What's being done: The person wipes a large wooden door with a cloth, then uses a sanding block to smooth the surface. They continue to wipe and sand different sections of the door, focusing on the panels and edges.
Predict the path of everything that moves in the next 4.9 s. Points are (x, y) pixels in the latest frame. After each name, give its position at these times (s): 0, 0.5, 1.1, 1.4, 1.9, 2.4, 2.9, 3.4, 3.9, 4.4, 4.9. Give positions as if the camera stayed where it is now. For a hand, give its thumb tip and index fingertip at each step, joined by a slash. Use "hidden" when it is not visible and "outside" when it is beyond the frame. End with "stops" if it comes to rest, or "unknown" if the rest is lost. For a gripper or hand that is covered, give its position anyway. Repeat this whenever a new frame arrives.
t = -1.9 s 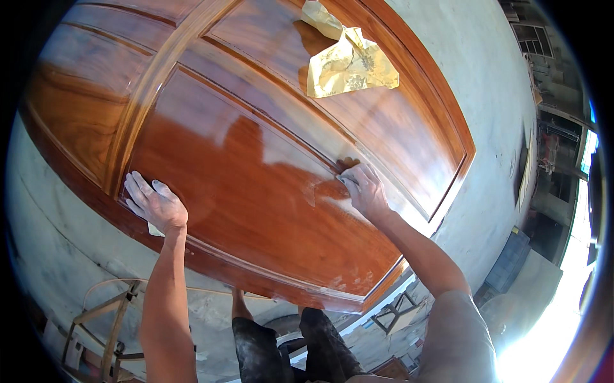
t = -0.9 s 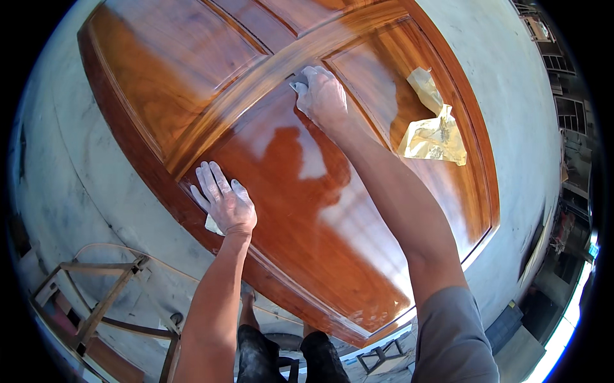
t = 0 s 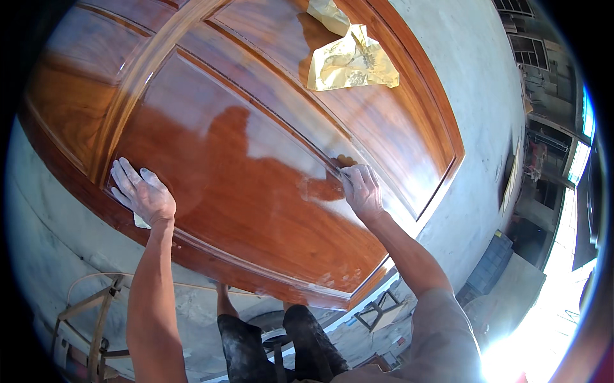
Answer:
small folded grey sanding pad: (343, 173) (334, 162) (192, 51) (263, 93) (365, 172) (317, 108) (236, 33) (211, 20) (356, 147) (346, 131) (291, 74)
right hand: (344, 176)/(344, 170) (330, 161)/(331, 159) (200, 51)/(199, 46) (189, 48)/(192, 46) (366, 165)/(367, 161) (322, 110)/(319, 105) (241, 34)/(239, 31) (218, 27)/(217, 24) (357, 148)/(356, 142) (348, 132)/(348, 125) (295, 82)/(295, 73)

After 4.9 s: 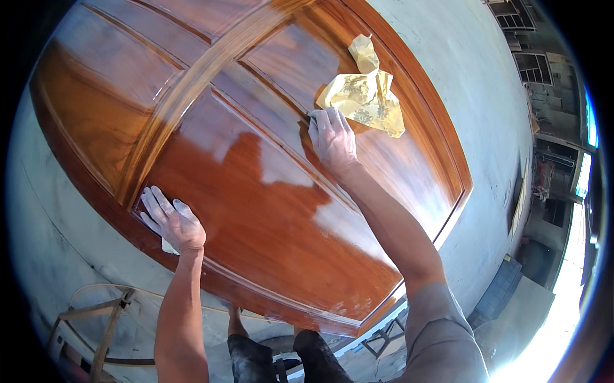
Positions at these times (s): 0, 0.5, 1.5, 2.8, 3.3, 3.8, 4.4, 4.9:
small folded grey sanding pad: (313, 118) (261, 71) (270, 36) (272, 42) (275, 33) (247, 51) (227, 40) (256, 14)
right hand: (316, 126)/(316, 117) (263, 73)/(266, 67) (275, 37)/(271, 35) (283, 39)/(266, 39) (281, 36)/(270, 35) (256, 44)/(243, 43) (239, 39)/(226, 39) (263, 14)/(253, 14)

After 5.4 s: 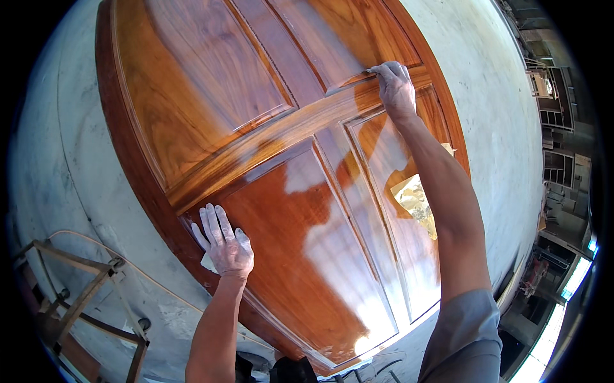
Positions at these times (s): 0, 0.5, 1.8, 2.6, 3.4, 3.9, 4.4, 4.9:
small folded grey sanding pad: (373, 71) (341, 85) (273, 161) (206, 201) (247, 174) (293, 112) (229, 147) (180, 179)
pale whitish sandpaper sheet: (208, 261) (207, 262) (212, 259) (227, 252) (174, 281) hidden hidden hidden
left hand: (234, 230)/(218, 206) (232, 230)/(216, 206) (245, 225)/(225, 201) (264, 239)/(261, 222) (187, 237)/(170, 223) (169, 210)/(161, 212) stops
right hand: (378, 74)/(374, 70) (349, 89)/(343, 84) (280, 165)/(276, 162) (216, 199)/(206, 200) (255, 178)/(250, 176) (302, 112)/(290, 109) (240, 145)/(227, 147) (187, 181)/(181, 177)

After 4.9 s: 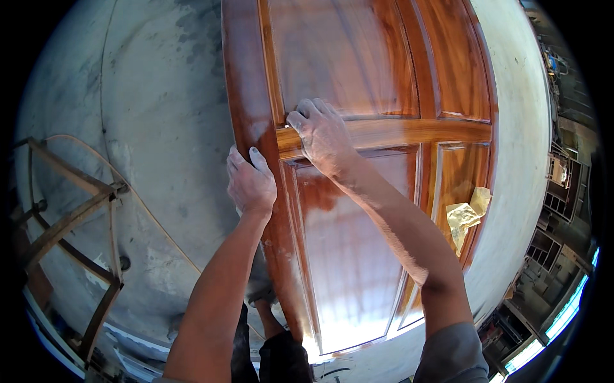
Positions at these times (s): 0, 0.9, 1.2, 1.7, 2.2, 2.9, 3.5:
small folded grey sanding pad: (290, 124) (330, 117) (383, 120) (374, 114) (309, 118) (414, 133) (404, 154)
right hand: (298, 129)/(293, 122) (340, 124)/(335, 119) (387, 125)/(385, 119) (377, 118)/(376, 112) (320, 122)/(318, 114) (412, 137)/(412, 132) (407, 154)/(408, 151)

